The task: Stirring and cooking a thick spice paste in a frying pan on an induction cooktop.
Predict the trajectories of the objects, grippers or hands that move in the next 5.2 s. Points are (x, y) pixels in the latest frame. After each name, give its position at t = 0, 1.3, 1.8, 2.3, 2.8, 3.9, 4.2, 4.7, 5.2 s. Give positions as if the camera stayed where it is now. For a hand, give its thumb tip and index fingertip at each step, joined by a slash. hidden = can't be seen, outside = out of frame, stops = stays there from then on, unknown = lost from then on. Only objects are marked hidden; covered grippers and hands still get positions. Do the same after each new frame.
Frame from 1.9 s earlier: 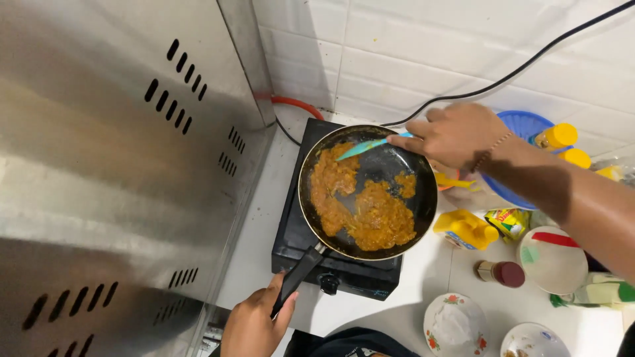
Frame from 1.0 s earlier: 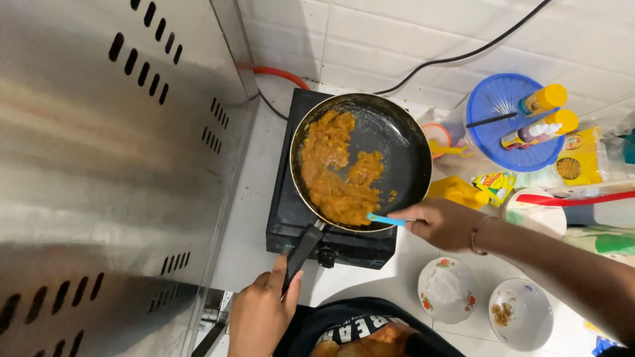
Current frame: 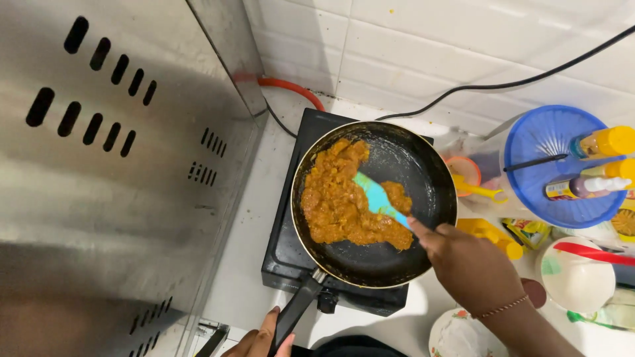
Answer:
turquoise silicone spatula: (383, 203) (449, 194) (376, 247) (395, 211) (382, 229) (404, 183) (385, 199) (356, 238) (417, 215)
black frying pan: (374, 204) (373, 209) (372, 217) (371, 219) (373, 222) (373, 239) stops
left hand: (292, 339)/(276, 305) (293, 333)/(277, 301) (294, 336)/(278, 302) (292, 336)/(277, 303) (293, 337)/(277, 306) (296, 352)/(278, 323) stops
right hand: (438, 250)/(411, 220) (512, 240)/(480, 206) (391, 261)/(385, 263) (444, 243)/(442, 232) (432, 250)/(418, 249) (441, 212)/(433, 201) (423, 222)/(415, 218) (401, 247)/(401, 240) (452, 236)/(450, 227)

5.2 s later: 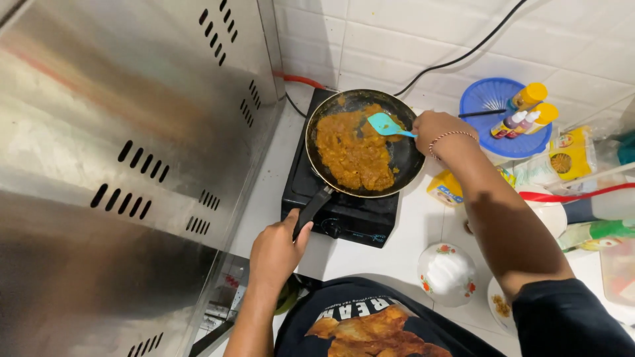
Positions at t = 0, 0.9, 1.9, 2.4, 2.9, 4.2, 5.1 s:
turquoise silicone spatula: (395, 130) (368, 91) (387, 177) (401, 135) (364, 148) (403, 155) (423, 149)
right hand: (419, 138)/(419, 140) (390, 80)/(373, 80) (406, 188)/(391, 174) (430, 145)/(421, 134) (391, 160)/(386, 167) (428, 166)/(422, 166) (455, 158)/(448, 167)

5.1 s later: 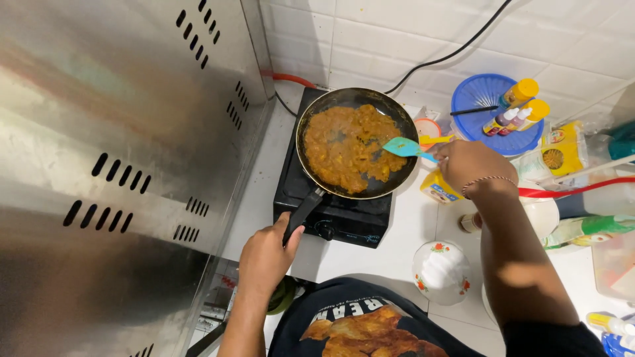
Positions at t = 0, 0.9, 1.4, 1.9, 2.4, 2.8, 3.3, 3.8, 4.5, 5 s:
turquoise silicone spatula: (415, 151) (399, 166) (397, 174) (393, 133) (408, 143) (370, 182) (384, 148) (395, 149) (355, 110) (376, 157)
left hand: (301, 231)/(287, 217) (290, 230)/(283, 217) (295, 231)/(292, 220) (297, 231)/(299, 228) (296, 230)/(297, 229) (296, 231)/(291, 219) (297, 232)/(288, 220) (296, 231)/(297, 230) (296, 231)/(287, 217) (295, 229)/(287, 216)
right hand: (447, 160)/(441, 169) (431, 204)/(419, 185) (422, 206)/(417, 195) (419, 153)/(405, 142) (452, 167)/(435, 153) (382, 199)/(378, 190) (409, 169)/(407, 163) (428, 163)/(413, 157) (386, 112)/(375, 110) (424, 148)/(399, 151)

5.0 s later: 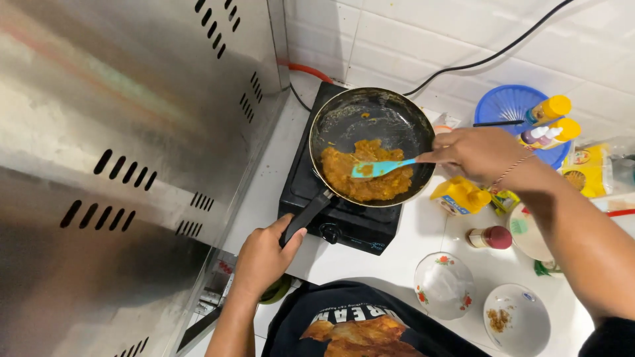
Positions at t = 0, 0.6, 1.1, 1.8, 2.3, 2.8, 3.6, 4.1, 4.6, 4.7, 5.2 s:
turquoise silicone spatula: (392, 166) (398, 192) (392, 144) (391, 149) (416, 156) (389, 156) (421, 165) (393, 179) (399, 154) (374, 154) (361, 166)
right hand: (444, 161)/(417, 161) (409, 212)/(395, 192) (423, 157)/(416, 141) (421, 162)/(415, 167) (451, 171)/(443, 175) (416, 165)/(410, 168) (449, 186)/(440, 192) (426, 193)/(422, 200) (425, 170)/(419, 175) (406, 170)/(398, 169) (392, 173)/(394, 183)

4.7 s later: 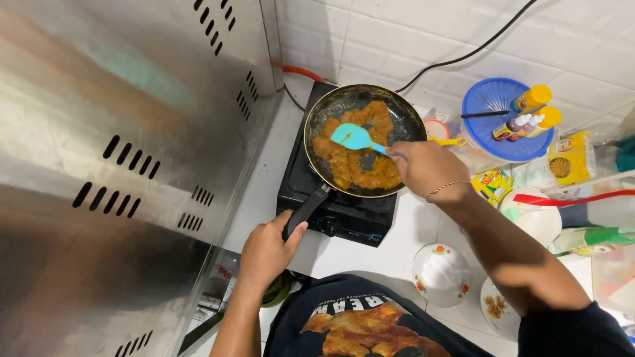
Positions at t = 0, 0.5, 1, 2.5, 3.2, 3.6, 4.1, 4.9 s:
turquoise silicone spatula: (367, 143) (355, 154) (366, 112) (408, 142) (363, 168) (391, 173) (420, 156) (390, 173)
right hand: (398, 156)/(391, 157) (385, 160)/(387, 170) (392, 122)/(394, 129) (434, 154)/(428, 156) (386, 175)/(387, 178) (422, 180)/(413, 186) (458, 163)/(437, 163) (424, 201)/(410, 187)

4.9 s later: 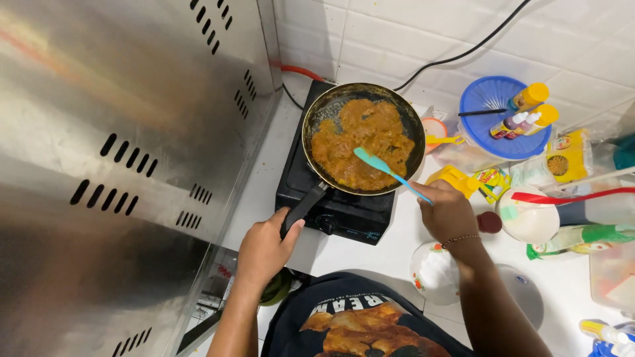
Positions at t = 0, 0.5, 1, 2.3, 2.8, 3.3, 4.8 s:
turquoise silicone spatula: (389, 172) (386, 172) (386, 183) (407, 186) (445, 156) (425, 121) (424, 131)
left hand: (301, 222)/(288, 212) (303, 223)/(290, 211) (352, 173)/(352, 148) (413, 250)/(412, 258) unknown
right hand: (423, 199)/(409, 185) (422, 204)/(410, 189) (418, 209)/(407, 193) (435, 218)/(432, 201) (467, 198)/(469, 175) (459, 156)/(447, 136) (488, 148)/(450, 136)

